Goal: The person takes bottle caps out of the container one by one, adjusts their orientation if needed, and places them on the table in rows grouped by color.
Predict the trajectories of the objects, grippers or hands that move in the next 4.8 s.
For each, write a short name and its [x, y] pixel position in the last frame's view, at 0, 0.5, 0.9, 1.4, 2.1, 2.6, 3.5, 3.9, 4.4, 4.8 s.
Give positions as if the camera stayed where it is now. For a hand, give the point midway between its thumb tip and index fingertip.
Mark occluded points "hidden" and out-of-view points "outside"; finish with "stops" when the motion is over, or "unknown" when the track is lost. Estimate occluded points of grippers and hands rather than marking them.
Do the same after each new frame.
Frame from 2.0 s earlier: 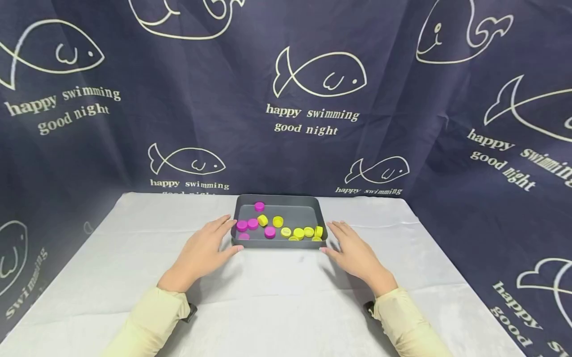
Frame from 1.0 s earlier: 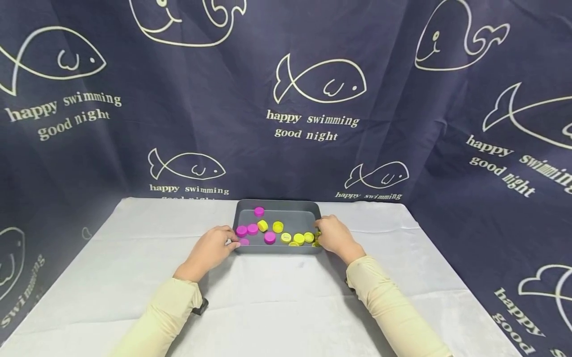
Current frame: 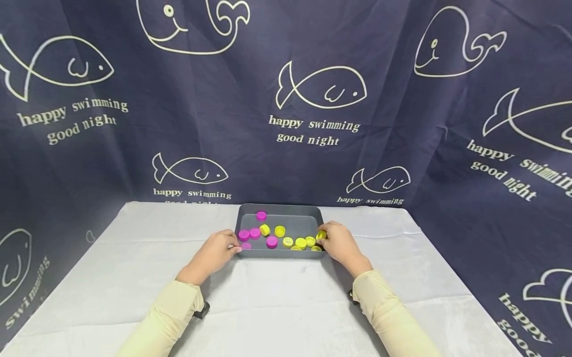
yellow bottle cap: [321, 236] [324, 238] [326, 243] [327, 256] [325, 268] stops
right hand: [324, 237] [327, 238] [330, 246] [330, 256] [326, 273] [328, 263] [322, 238] [316, 238] [312, 242] [311, 243]

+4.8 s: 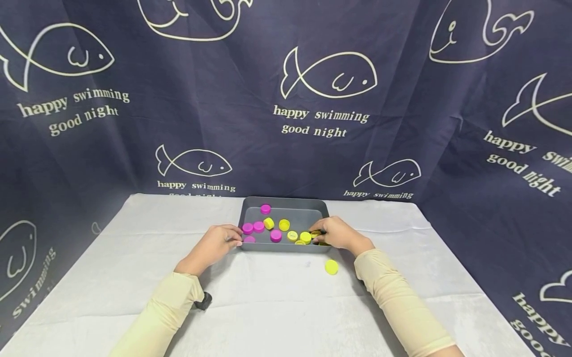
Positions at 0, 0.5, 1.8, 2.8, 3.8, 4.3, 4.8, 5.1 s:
yellow bottle cap: [316, 233] [317, 233] [336, 244] [345, 270] stops
right hand: [316, 238] [316, 238] [338, 247] [352, 273] [350, 270] [347, 255] [345, 252] [343, 248]

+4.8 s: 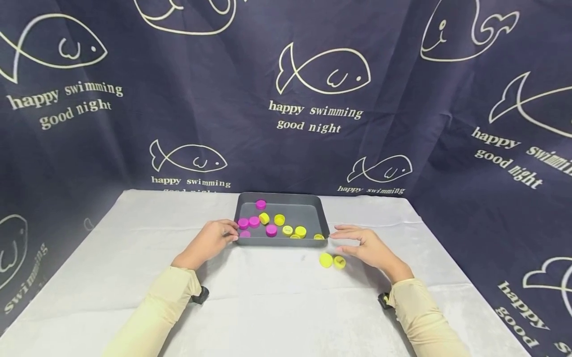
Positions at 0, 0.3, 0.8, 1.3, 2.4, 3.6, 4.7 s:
yellow bottle cap: [300, 231] [300, 231] [300, 231] [300, 231] [301, 231] [316, 243] [313, 261]
right hand: [339, 245] [338, 241] [320, 229] [309, 228] [304, 234] [321, 244] [316, 263]

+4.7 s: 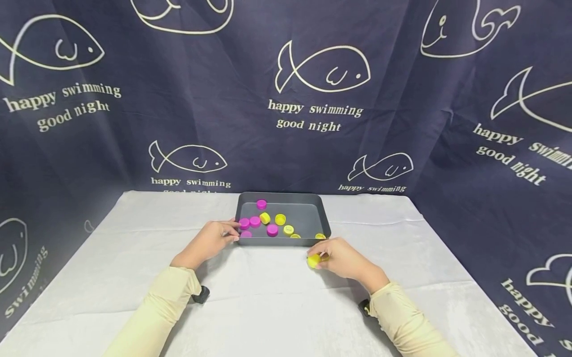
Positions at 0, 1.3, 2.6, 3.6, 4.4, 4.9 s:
right hand: [318, 263] [318, 253] [294, 226] [291, 234] [294, 234] [297, 229]

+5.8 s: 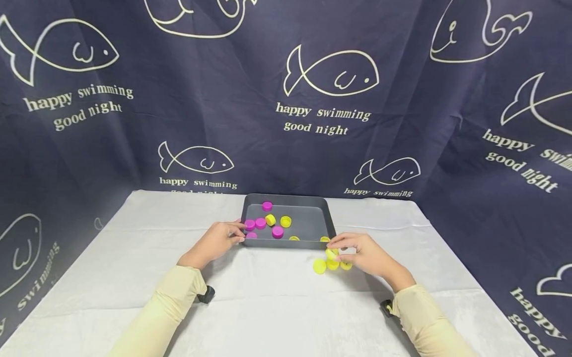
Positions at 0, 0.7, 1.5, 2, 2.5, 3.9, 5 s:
yellow bottle cap: [332, 254] [348, 273] [350, 278] stops
right hand: [337, 254] [354, 277] [354, 283] [354, 278] [351, 259] [327, 236] [321, 235]

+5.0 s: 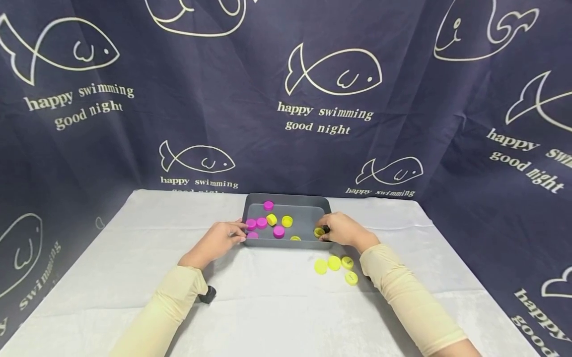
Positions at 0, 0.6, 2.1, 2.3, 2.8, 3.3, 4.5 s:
yellow bottle cap: [319, 232] [323, 231] [337, 275] stops
right hand: [323, 236] [323, 233] [341, 279] [343, 282] [345, 281] [345, 280] [306, 221]

